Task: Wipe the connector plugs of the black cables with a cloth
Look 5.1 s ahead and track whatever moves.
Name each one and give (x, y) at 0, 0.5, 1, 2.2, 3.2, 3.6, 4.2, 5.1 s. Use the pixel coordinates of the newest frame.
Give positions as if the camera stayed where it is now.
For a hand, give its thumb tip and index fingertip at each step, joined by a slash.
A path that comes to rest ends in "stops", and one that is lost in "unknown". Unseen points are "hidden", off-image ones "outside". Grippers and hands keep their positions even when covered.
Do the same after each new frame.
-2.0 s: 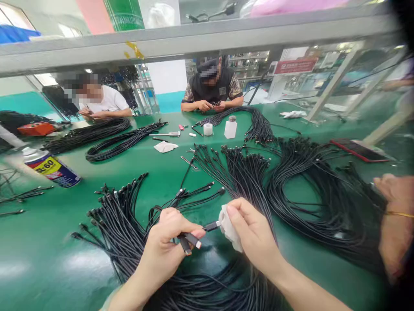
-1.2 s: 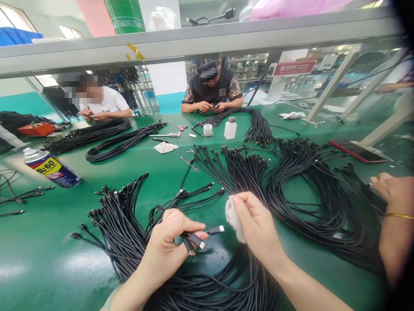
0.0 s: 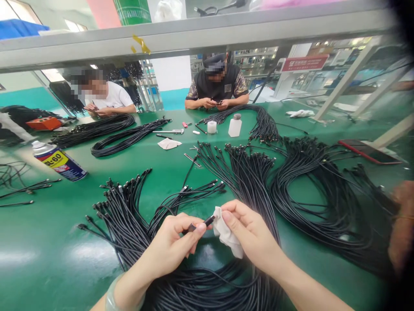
white wiping cloth: (226, 233) (219, 235) (229, 224) (233, 232) (232, 222) (225, 236) (228, 241) (234, 247)
small bunch of black cables with plugs: (199, 226) (201, 235) (200, 229) (200, 231) (198, 230) (198, 230) (198, 235) (201, 235)
left hand: (205, 224)/(205, 244) (209, 232)/(206, 252) (205, 224)/(209, 243) (209, 233)/(213, 225) (208, 229)/(211, 223) (207, 231)/(210, 223) (208, 228)/(212, 224) (210, 229)/(213, 226)
right hand: (222, 212)/(218, 220) (220, 224)/(216, 230) (230, 203)/(227, 214) (232, 205)/(230, 223) (235, 205)/(230, 210) (223, 220)/(218, 221) (216, 222)/(219, 227) (218, 226)/(223, 229)

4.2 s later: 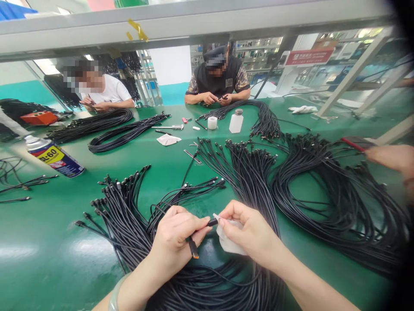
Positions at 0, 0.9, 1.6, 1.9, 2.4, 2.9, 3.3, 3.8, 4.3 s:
white wiping cloth: (229, 239) (235, 245) (239, 247) (235, 244) (235, 237) (232, 244) (237, 237) (242, 224) (233, 239)
small bunch of black cables with plugs: (199, 233) (201, 234) (201, 231) (202, 234) (198, 229) (200, 233) (201, 232) (205, 221) (207, 228)
left hand: (209, 226)/(213, 222) (210, 228)/(213, 225) (210, 226)/(212, 223) (210, 228)/(213, 224) (206, 223)/(204, 239) (209, 228)/(204, 243) (211, 227)/(209, 237) (207, 223)/(211, 225) (209, 227)/(208, 240)
right hand: (217, 221)/(220, 225) (219, 224)/(223, 227) (219, 221)/(224, 224) (219, 224)/(226, 228) (221, 214)/(225, 220) (219, 225)/(222, 229) (221, 216)/(226, 220) (232, 198)/(235, 204) (218, 213)/(219, 219)

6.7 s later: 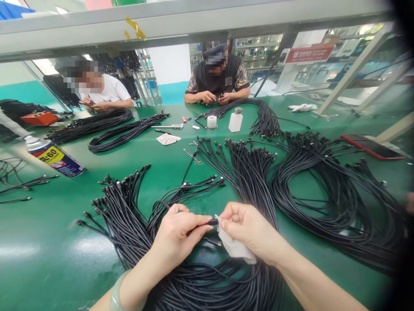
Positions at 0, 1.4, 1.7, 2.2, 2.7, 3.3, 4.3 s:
white wiping cloth: (235, 244) (225, 237) (229, 223) (222, 233) (220, 234) (225, 228) (223, 239)
small bunch of black cables with plugs: (209, 227) (206, 226) (205, 231) (202, 235) (202, 235) (201, 233) (201, 237)
left hand: (210, 227)/(213, 220) (210, 226)/(211, 217) (205, 221)/(208, 233) (206, 220)/(206, 239) (207, 222)/(207, 239) (206, 218)/(204, 238) (208, 222)/(206, 242)
right hand: (216, 224)/(224, 223) (221, 211)/(224, 226) (226, 202)/(225, 213) (217, 218)/(216, 225) (219, 220)/(216, 226) (226, 209)/(223, 219) (216, 221)/(220, 231)

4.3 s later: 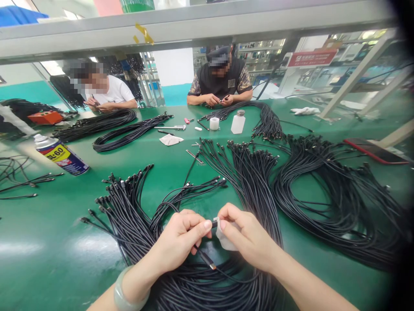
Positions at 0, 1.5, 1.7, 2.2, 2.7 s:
white wiping cloth: (226, 238) (230, 228) (226, 231) (228, 224) (244, 216)
small bunch of black cables with plugs: (204, 237) (202, 232) (203, 234) (205, 233) (196, 209)
left hand: (211, 221)/(209, 242) (210, 215)/(207, 235) (211, 217)/(208, 236) (213, 218)/(210, 237) (198, 201)/(202, 210)
right hand: (219, 221)/(223, 231) (231, 204)/(230, 221) (227, 210)/(225, 225) (229, 207)/(226, 216) (256, 194)/(243, 202)

